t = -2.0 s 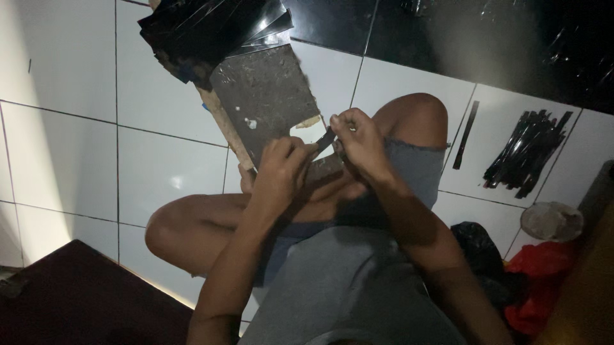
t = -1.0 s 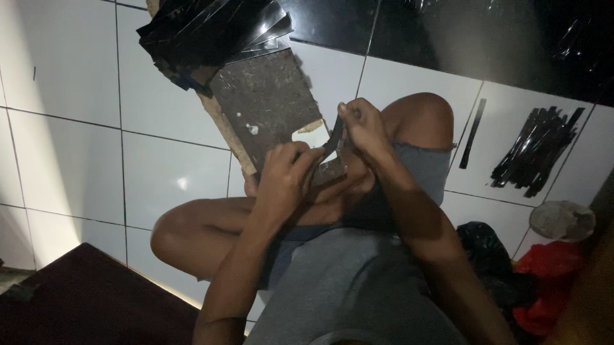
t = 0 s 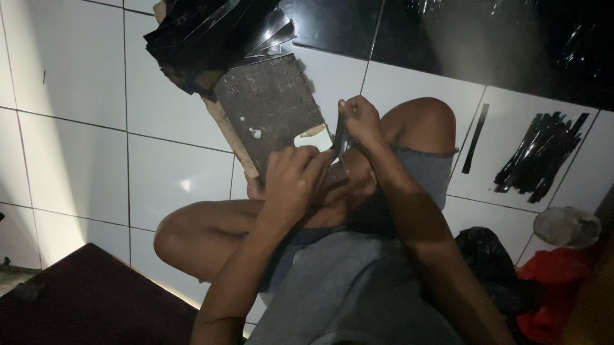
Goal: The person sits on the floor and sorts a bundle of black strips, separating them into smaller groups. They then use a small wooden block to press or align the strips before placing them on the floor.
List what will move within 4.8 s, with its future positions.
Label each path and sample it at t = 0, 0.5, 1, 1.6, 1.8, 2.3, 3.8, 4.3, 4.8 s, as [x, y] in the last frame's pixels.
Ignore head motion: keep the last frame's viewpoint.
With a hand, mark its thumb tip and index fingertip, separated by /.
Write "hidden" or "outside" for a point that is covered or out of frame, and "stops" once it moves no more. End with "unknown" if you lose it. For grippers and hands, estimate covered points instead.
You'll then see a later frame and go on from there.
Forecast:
narrow black strip: [339, 137] [344, 126] [317, 149] [267, 172] [266, 173] [264, 174] [311, 157] [316, 154] [318, 154]
left hand: [325, 168]/[328, 153] [325, 171]/[331, 152] [313, 157]/[323, 145] [295, 174]/[292, 157] [294, 173]/[294, 159] [294, 174]/[297, 163] [295, 178]/[300, 165] stops
right hand: [342, 101]/[345, 111] [364, 81]/[366, 83] [317, 229]/[325, 211] [306, 163]/[301, 150] [310, 166]/[304, 151] [318, 164]/[305, 155] [324, 136]/[327, 143] [328, 128]/[331, 137] [327, 121]/[333, 129]

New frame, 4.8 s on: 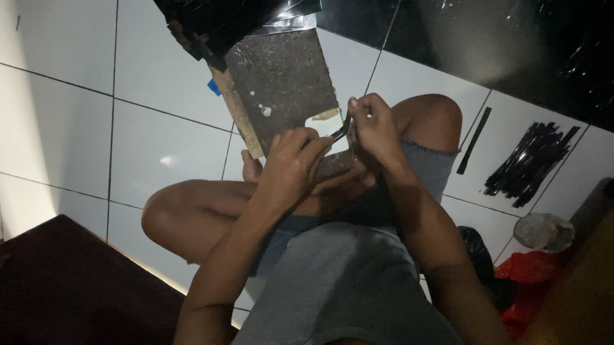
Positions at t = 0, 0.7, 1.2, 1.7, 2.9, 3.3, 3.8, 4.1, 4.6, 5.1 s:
narrow black strip: [342, 131] [347, 128] [351, 126] [352, 121] [428, 185] outside [603, 320] [542, 265] [532, 240] [560, 215]
left hand: [323, 153]/[329, 138] [324, 153]/[332, 139] [329, 154]/[336, 139] [334, 150]/[338, 136] [343, 168]/[340, 145] [359, 192]/[367, 178] [371, 180]/[380, 165] [382, 177]/[379, 165] [382, 173]/[379, 162] [362, 175]/[375, 141]
right hand: [352, 99]/[355, 109] [354, 92]/[357, 101] [353, 89]/[356, 99] [352, 87]/[356, 96] [417, 107]/[414, 109] [389, 155]/[388, 139] [394, 177]/[393, 162] [394, 171]/[389, 164] [393, 165]/[385, 161] [441, 172]/[440, 161]

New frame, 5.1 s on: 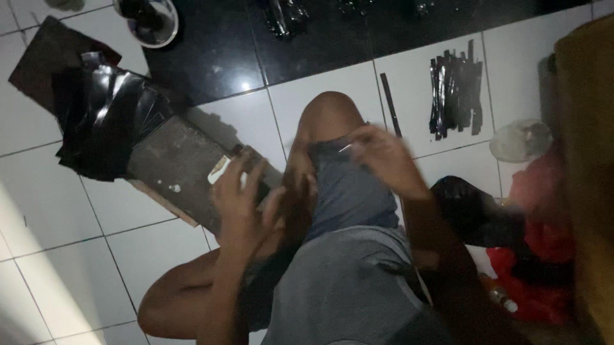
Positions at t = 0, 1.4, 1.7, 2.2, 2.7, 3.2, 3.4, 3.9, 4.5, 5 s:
narrow black strip: [343, 149] [408, 106] stops
bundle of glossy black strips: [108, 120] [108, 120] [108, 120] [108, 120] [82, 130] [96, 132] [85, 116] [438, 165] [403, 174] [409, 155]
left hand: [278, 194]/[262, 163] [258, 182]/[250, 167] [264, 183]/[258, 166] [241, 187]/[238, 176] [244, 175]/[240, 165] [251, 169]/[246, 158] [251, 176]/[246, 163] [247, 183]/[245, 173] [248, 179]/[247, 168] [265, 180]/[262, 168]
right hand: [352, 149]/[349, 140] [404, 135]/[408, 120] [365, 129]/[367, 118] [240, 67]/[235, 19] [145, 139]/[54, 103] [132, 135]/[104, 122] [129, 135]/[106, 102] [424, 138]/[441, 110] [385, 146]/[408, 127] [309, 100]/[319, 82]

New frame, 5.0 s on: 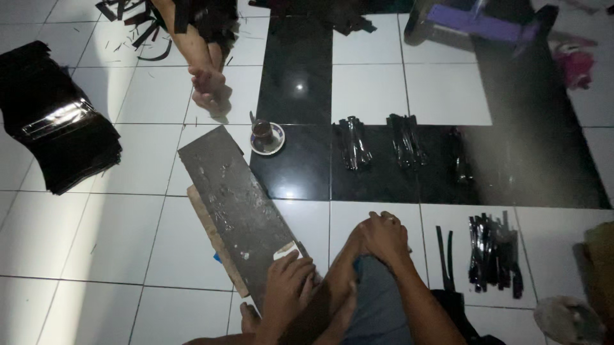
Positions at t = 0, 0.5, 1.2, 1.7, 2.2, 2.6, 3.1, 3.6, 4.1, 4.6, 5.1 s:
bundle of dark brown strips: [336, 18] [336, 18] [336, 18] [336, 18] [336, 18] [336, 18] [336, 18] outside [271, 5] [269, 10] [259, 6]
left hand: [309, 280]/[311, 268] [312, 261]/[313, 250] [302, 243]/[300, 232] [302, 235]/[294, 239] [257, 214]/[248, 216] [283, 130]/[278, 132] [276, 113]/[270, 115] [283, 120]/[279, 122] [289, 122]/[285, 122] [289, 118]/[285, 118] [286, 117]/[282, 118]
right hand: [362, 227]/[373, 216] [364, 230]/[367, 225] [359, 220]/[361, 216] [382, 232]/[377, 223] [431, 256]/[428, 240] [394, 226]/[397, 224] [334, 97]/[341, 100] [287, 15]/outside [286, 23]/[297, 3] [284, 31]/[291, 9] [272, 24]/[277, 10]

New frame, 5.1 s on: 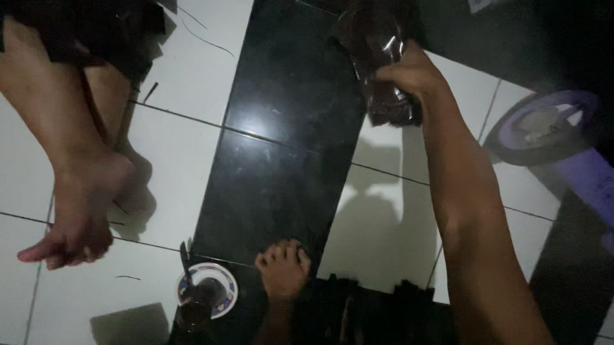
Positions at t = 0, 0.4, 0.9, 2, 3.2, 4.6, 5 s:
bundle of dark brown strips: [382, 63] [459, 180] outside outside hidden hidden hidden
left hand: [302, 251]/[294, 243] [290, 251]/[279, 238] outside/[267, 336] outside outside outside outside
right hand: [375, 77]/[400, 41] [446, 188]/[452, 134] outside outside outside outside outside

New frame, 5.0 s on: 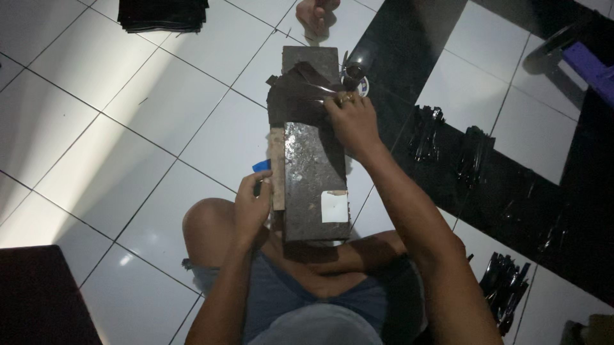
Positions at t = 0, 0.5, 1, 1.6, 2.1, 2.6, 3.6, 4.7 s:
dark brown strip: hidden [324, 93] [309, 188] [300, 205] [300, 206] [301, 205] [338, 202] [342, 206]
left hand: [267, 180]/[270, 174] [268, 182]/[270, 175] [303, 193]/[304, 178] [321, 208]/[325, 197] [319, 209]/[326, 201] [318, 210]/[324, 203] [327, 206]/[331, 198] [331, 208]/[335, 200]
right hand: [331, 116]/[328, 103] [337, 107]/[332, 101] [322, 192]/[317, 182] [338, 204]/[335, 193] [341, 207]/[335, 198] [350, 214]/[337, 198] [348, 194]/[346, 203] [351, 190]/[350, 200]

